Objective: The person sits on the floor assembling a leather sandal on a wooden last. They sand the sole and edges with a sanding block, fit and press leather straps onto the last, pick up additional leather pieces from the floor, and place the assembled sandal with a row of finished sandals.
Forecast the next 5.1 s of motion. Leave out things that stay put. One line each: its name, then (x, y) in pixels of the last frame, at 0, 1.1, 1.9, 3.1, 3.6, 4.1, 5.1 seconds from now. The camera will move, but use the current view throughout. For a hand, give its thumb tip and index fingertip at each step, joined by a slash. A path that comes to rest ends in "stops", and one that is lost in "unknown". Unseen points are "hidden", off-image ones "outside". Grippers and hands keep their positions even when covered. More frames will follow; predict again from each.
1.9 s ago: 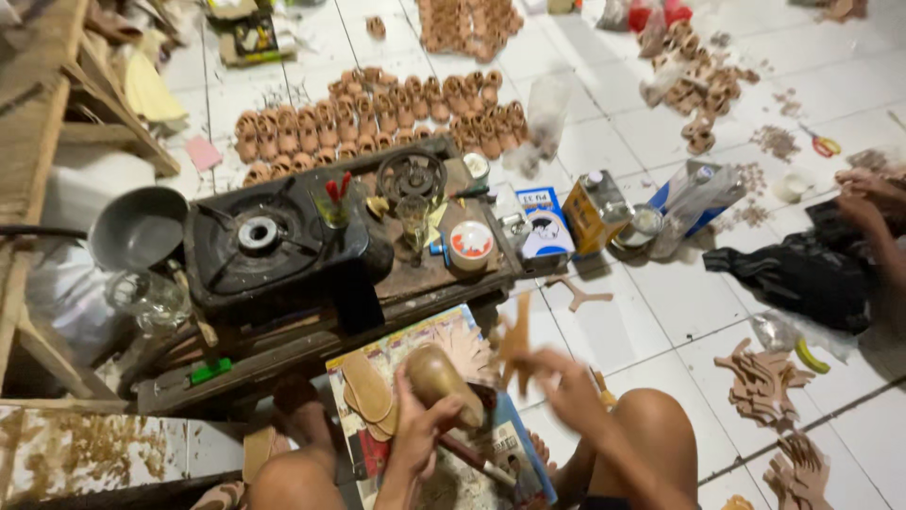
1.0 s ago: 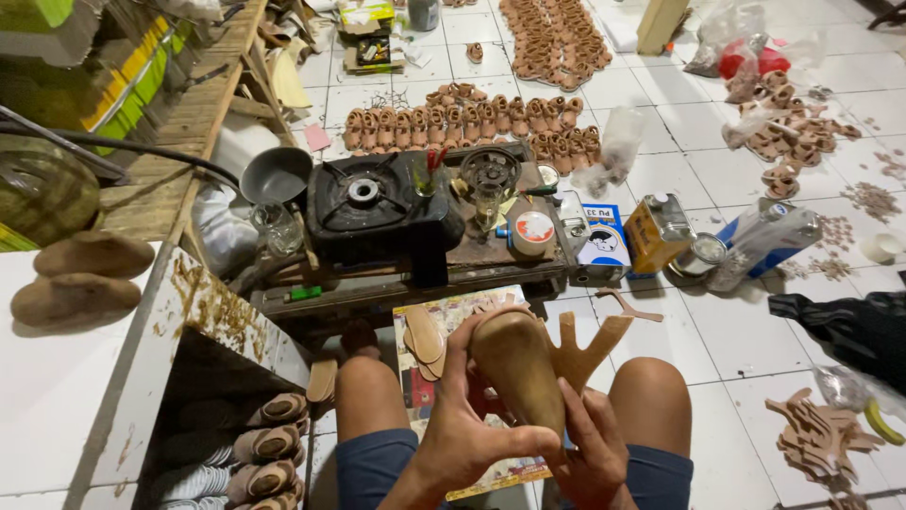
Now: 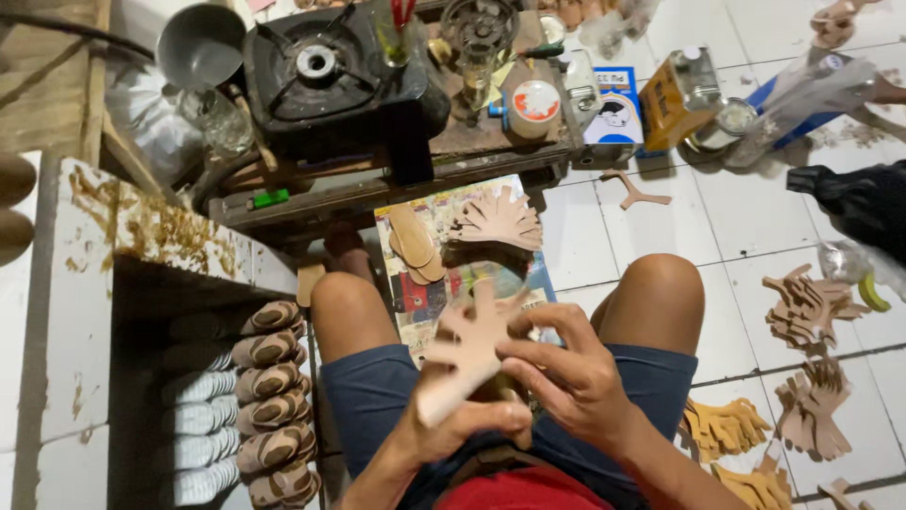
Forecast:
wooden shoe last with insole: (493, 385) (506, 472) (519, 501) (518, 496) (515, 496) (514, 491) (509, 499)
beige fan-shaped leather upper: (471, 347) (496, 427) (508, 456) (510, 450) (507, 450) stops
left hand: (523, 420)/(514, 326) (520, 493)/(504, 383) (525, 488)/(512, 409) (513, 482)/(500, 426) (511, 478)/(499, 435) (512, 488)/(497, 433) (506, 489)/(493, 432)
right hand: (517, 369)/(511, 347) (512, 443)/(505, 406) (527, 476)/(514, 439) (526, 468)/(510, 432) (523, 466)/(509, 438) (523, 465)/(503, 429) (515, 470)/(506, 438)

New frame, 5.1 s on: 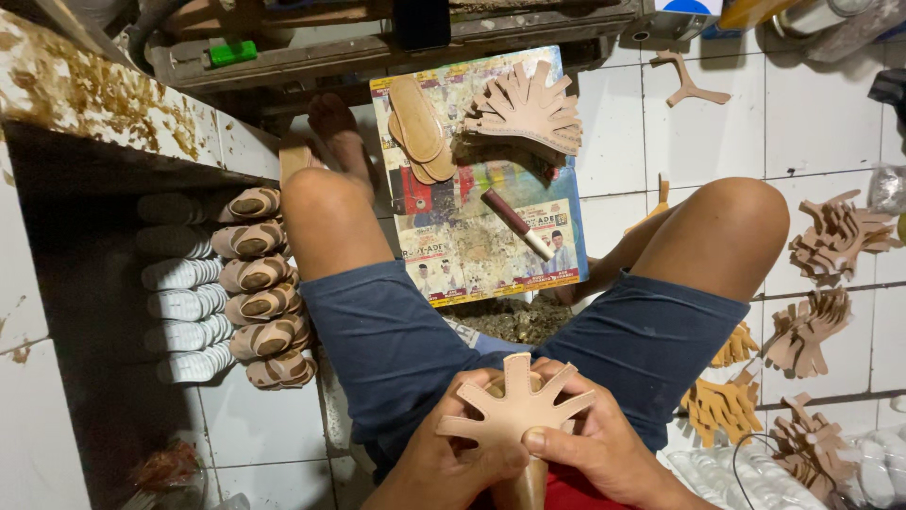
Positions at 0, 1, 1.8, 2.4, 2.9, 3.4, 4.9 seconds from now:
wooden shoe last with insole: (520, 465) (517, 459) (515, 459) (517, 457) (516, 463) (517, 473) (505, 497)
beige fan-shaped leather upper: (515, 414) (510, 408) (510, 409) (513, 408) (511, 411) (512, 422) (496, 445)
left hand: (519, 459)/(506, 384) (514, 452)/(506, 381) (514, 452)/(503, 383) (510, 452)/(503, 382) (517, 458)/(503, 386) (513, 464)/(506, 392) (493, 487)/(483, 409)
right hand: (531, 437)/(520, 393) (529, 433)/(517, 382) (530, 435)/(515, 382) (536, 432)/(515, 379) (530, 439)/(513, 390) (531, 445)/(517, 399) (522, 484)/(505, 375)

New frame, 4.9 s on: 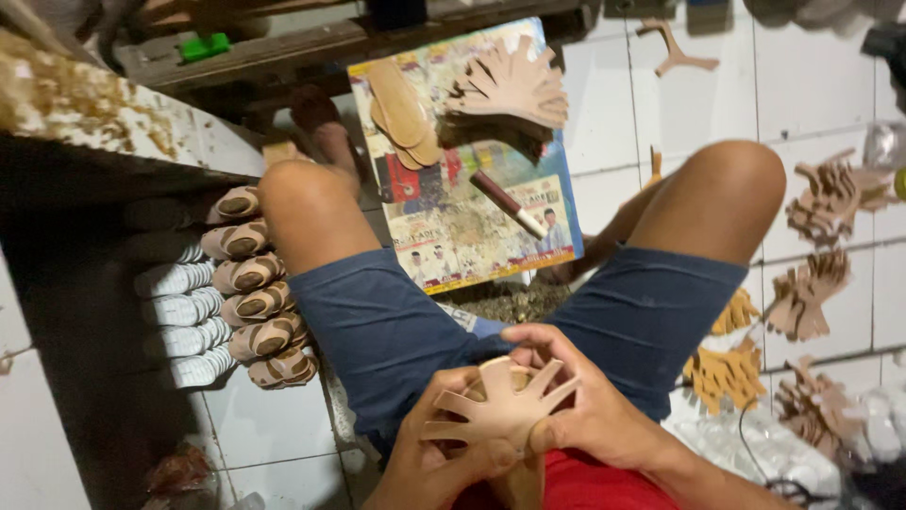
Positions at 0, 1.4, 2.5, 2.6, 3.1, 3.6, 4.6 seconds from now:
wooden shoe last with insole: (515, 460) (481, 463) (524, 466) (525, 465) (565, 476) (539, 468) (488, 396)
beige fan-shaped leather upper: (503, 411) (456, 434) (519, 419) (522, 415) (591, 434) (559, 410) (492, 347)
left hand: (503, 451)/(488, 378) (444, 476)/(475, 409) (517, 468)/(507, 383) (522, 459)/(516, 380) (544, 458)/(527, 434) (488, 418)/(498, 414) (438, 358)/(455, 347)
right hand: (531, 445)/(508, 341) (509, 425)/(498, 430) (554, 456)/(517, 354) (536, 451)/(505, 393) (617, 463)/(576, 402) (578, 438)/(537, 379) (501, 376)/(483, 325)

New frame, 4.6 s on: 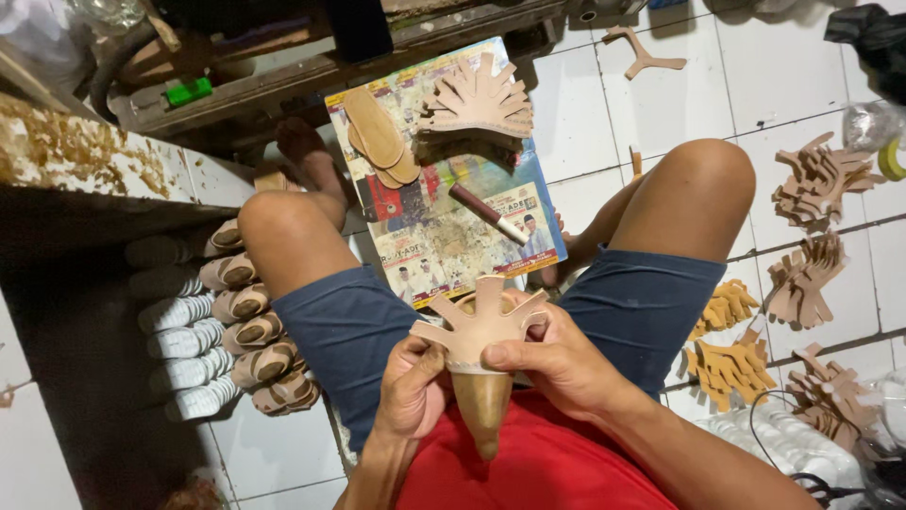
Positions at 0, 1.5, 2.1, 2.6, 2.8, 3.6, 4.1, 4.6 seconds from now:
wooden shoe last with insole: (483, 380) (562, 468) (485, 453) (485, 466) (489, 463) (484, 458) (482, 457) (490, 477)
beige fan-shaped leather upper: (483, 331) (576, 469) (486, 413) (488, 437) (495, 438) (483, 436) (497, 448) (496, 474)
left hand: (433, 349)/(449, 338) (506, 456)/(539, 343) (480, 434)/(475, 384) (481, 456)/(479, 404) (492, 455)/(479, 407) (481, 455)/(469, 401) (482, 457)/(486, 428) (466, 495)/(473, 477)
right hand: (489, 352)/(471, 308) (617, 478)/(568, 420) (496, 453)/(470, 327) (480, 371)/(489, 381) (488, 378)/(502, 383) (500, 397)/(482, 382) (523, 447)/(501, 419) (518, 473)/(502, 455)

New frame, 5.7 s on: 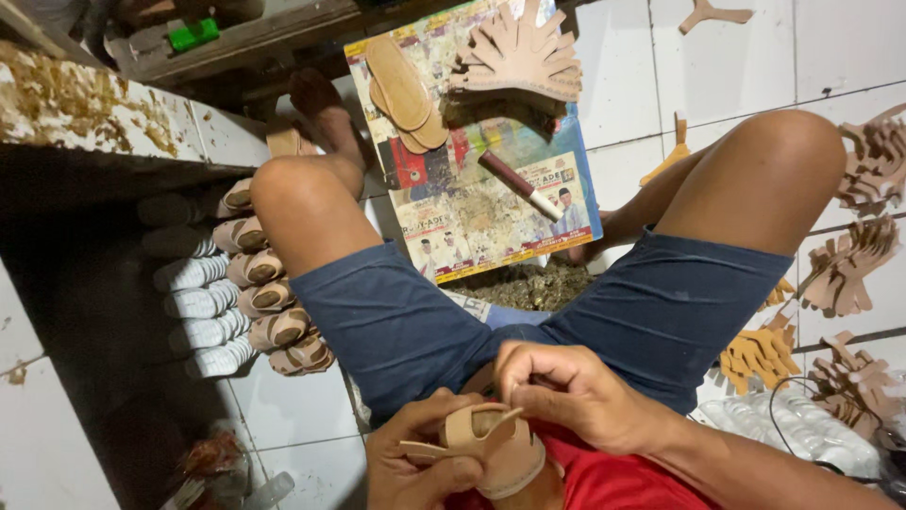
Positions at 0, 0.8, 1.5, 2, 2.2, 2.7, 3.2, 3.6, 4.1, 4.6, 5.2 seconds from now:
wooden shoe last with insole: (510, 465) (534, 469) (555, 490) (566, 490) (567, 509) (565, 492) outside outside (536, 337) (534, 363) (554, 391)
beige fan-shaped leather upper: (495, 448) (526, 442) (575, 486) (570, 459) (573, 477) (566, 471) (564, 499) (571, 496) (524, 274) (525, 304) (547, 349)
left hand: (471, 468)/(467, 403) (519, 460)/(508, 396) outside/(539, 411) (523, 448)/(528, 444) (534, 445)/(540, 438) (536, 451)/(547, 410) (540, 458)/(545, 454) (561, 477)/(604, 429) (475, 294)/(519, 253) (502, 320)/(526, 283) (534, 366)/(544, 334)
right hand: (509, 405)/(505, 401) (565, 383)/(564, 386) (598, 472)/(502, 340) (613, 451)/(587, 395) (628, 475)/(592, 409) (604, 471)/(573, 386) outside/(591, 333) outside/(576, 342) (541, 319)/(512, 313) (564, 333)/(539, 280) (563, 358)/(550, 338)

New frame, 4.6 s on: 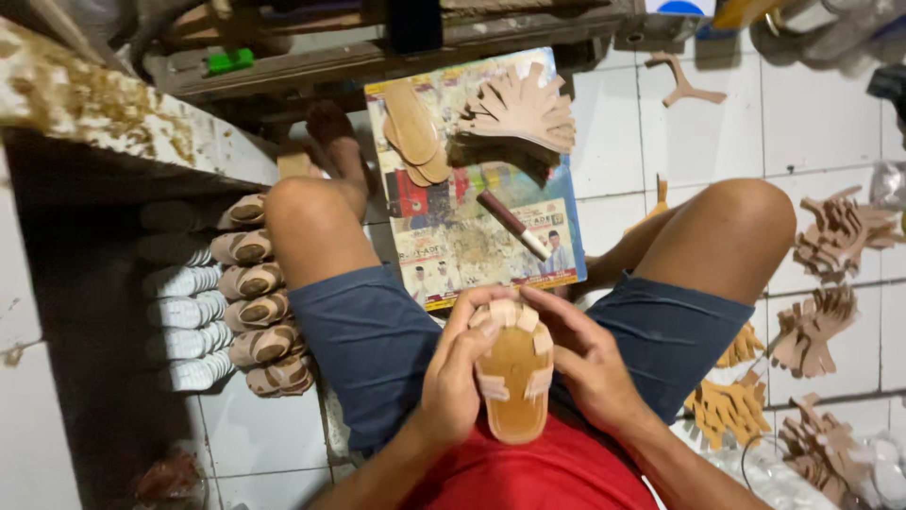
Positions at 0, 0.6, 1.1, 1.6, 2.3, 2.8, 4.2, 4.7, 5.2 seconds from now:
wooden shoe last with insole: (514, 374) (527, 404) (522, 403) (517, 385) (505, 305) (457, 274) (471, 174) stops
beige fan-shaped leather upper: (510, 319) (523, 365) (519, 365) (512, 338) (482, 273) (442, 241) (474, 162) stops
yellow-tan branched leather strap: (660, 204) (660, 204) (660, 204) (660, 204) (660, 204) (660, 204) (718, 128) (761, 67) (663, 223)
left hand: (488, 327)/(512, 297) (514, 372)/(525, 346) (515, 377)/(519, 348) (513, 365)/(522, 313) (399, 239)/(507, 233) (468, 282)/(437, 223) (735, 156)/(741, 133) (725, 122)/(720, 102) (616, 180)/(641, 177)
right hand: (543, 349)/(524, 301) (541, 369)/(531, 350) (541, 370)/(528, 345) (570, 327)/(535, 291) (517, 352)/(551, 302) (503, 326)/(513, 273) (726, 92)/(742, 90) (798, 28)/(796, 40) (734, 189)/(749, 187)

